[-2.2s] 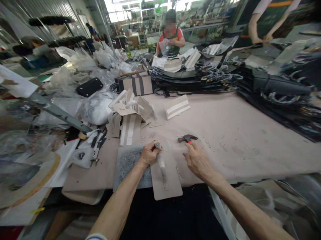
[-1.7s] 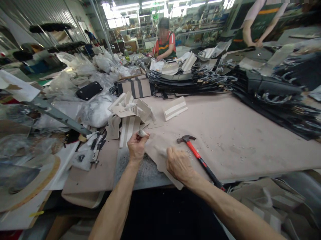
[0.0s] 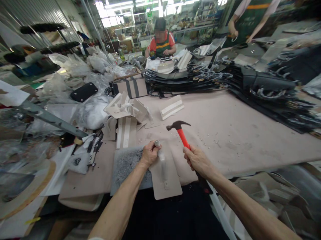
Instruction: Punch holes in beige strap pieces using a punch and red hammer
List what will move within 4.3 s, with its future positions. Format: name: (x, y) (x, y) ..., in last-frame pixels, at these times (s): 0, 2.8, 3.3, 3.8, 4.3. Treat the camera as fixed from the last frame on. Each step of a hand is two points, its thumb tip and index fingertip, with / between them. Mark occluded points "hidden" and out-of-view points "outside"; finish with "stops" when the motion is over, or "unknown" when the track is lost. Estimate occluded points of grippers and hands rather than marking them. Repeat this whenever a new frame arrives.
red and black claw hammer: (189, 149) (189, 157) stops

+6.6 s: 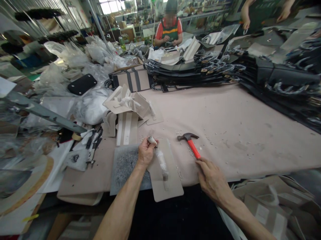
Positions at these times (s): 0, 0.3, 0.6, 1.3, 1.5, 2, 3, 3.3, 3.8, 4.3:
red and black claw hammer: (199, 158) (199, 158) (198, 162) (205, 132) (182, 154) (192, 151) (196, 157) (196, 157) (196, 156) (195, 159)
metal hole punch: (151, 141) (153, 141) (155, 142) (156, 143) (157, 145) (156, 144) (155, 141) (156, 143) (155, 144) (158, 148)
beige strap panel with handle: (165, 171) (165, 171) (165, 171) (165, 171) (165, 171) (165, 171) (167, 178) (166, 179) (166, 175) (166, 175)
left hand: (156, 142)/(154, 139) (157, 142)/(156, 140) (158, 146)/(159, 143) (158, 147)/(161, 145) (158, 147)/(160, 146) (158, 147)/(160, 145) (161, 144)/(159, 141) (161, 145)/(159, 143) (160, 147)/(159, 145) (159, 151)/(162, 148)
right hand: (201, 172)/(195, 162) (203, 168)/(200, 160) (195, 164)/(192, 161) (191, 138)/(194, 144) (182, 151)/(187, 155) (188, 156)/(186, 150) (159, 160)/(161, 157) (157, 160)/(161, 155) (192, 158)/(195, 154) (189, 157)/(191, 160)

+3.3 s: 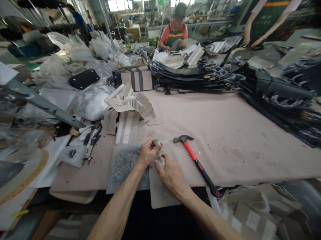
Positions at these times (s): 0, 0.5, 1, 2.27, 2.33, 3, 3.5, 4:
metal hole punch: (156, 143) (155, 144) (158, 149) (158, 149) (158, 149) hidden hidden (145, 143)
beige strap panel with handle: (164, 180) (164, 176) (164, 176) (164, 176) (164, 176) (124, 162) hidden hidden
left hand: (162, 146)/(160, 144) (160, 148)/(159, 146) (160, 152)/(163, 150) stops
right hand: (157, 161)/(161, 156) (191, 161)/(194, 158) (189, 159)/(191, 163) (181, 164)/(177, 152) (173, 171)/(164, 162) (133, 155)/(125, 146) unknown

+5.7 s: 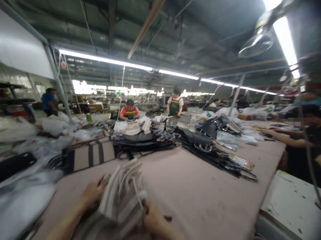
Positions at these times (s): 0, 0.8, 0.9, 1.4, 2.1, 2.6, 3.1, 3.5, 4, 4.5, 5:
metal hole punch: (106, 179) outside outside outside outside outside outside outside outside outside outside
pile of beige strap panels: (123, 197) (122, 184) (126, 182) stops
left hand: (110, 179)/(108, 176) outside outside outside outside outside outside outside outside outside outside
right hand: (141, 205)/(140, 201) (123, 210)/(125, 199) (129, 212)/(131, 201) (149, 233)/(150, 227) outside outside outside outside outside outside outside

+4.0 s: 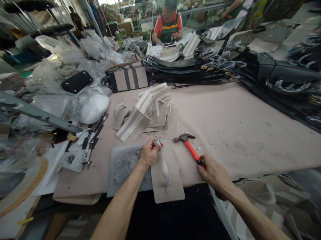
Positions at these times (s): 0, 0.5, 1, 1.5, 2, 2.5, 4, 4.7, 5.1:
red and black claw hammer: (199, 160) (203, 151) (193, 156) (193, 159) (197, 165) (197, 165) (186, 150) (188, 152) (195, 162)
metal hole punch: (156, 143) (159, 146) (159, 147) (159, 147) (143, 138) (151, 142) (157, 146) stops
beige strap panel with handle: (167, 173) (167, 173) (167, 173) (167, 173) (162, 175) (165, 177) (162, 178) stops
left hand: (161, 145)/(160, 142) (161, 149)/(163, 147) (161, 149)/(163, 148) (161, 150)/(163, 148) (150, 137)/(147, 137) (158, 144)/(155, 141) (159, 149)/(161, 149) stops
right hand: (200, 165)/(200, 163) (195, 157)/(199, 161) (194, 159)/(197, 163) (190, 162)/(188, 156) (162, 167)/(159, 167) (158, 162)/(161, 152) (181, 152)/(185, 156) (185, 156)/(188, 159) (171, 167)/(163, 159)

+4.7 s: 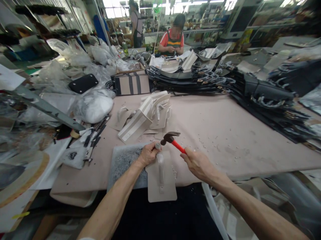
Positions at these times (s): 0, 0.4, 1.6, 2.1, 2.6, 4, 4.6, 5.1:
red and black claw hammer: (185, 153) (191, 163) (191, 163) (191, 163) (191, 163) (191, 163) (194, 164) (191, 150)
metal hole punch: (157, 147) (157, 146) (140, 148) (141, 148) (141, 148) (152, 140) (153, 141) (155, 143)
beige strap panel with handle: (133, 127) (133, 127) (133, 127) (133, 127) (133, 127) (158, 168) stops
left hand: (160, 149)/(162, 150) (160, 149)/(161, 148) (144, 150)/(144, 149) unknown
right hand: (183, 155)/(185, 158) (170, 165)/(163, 157) unknown

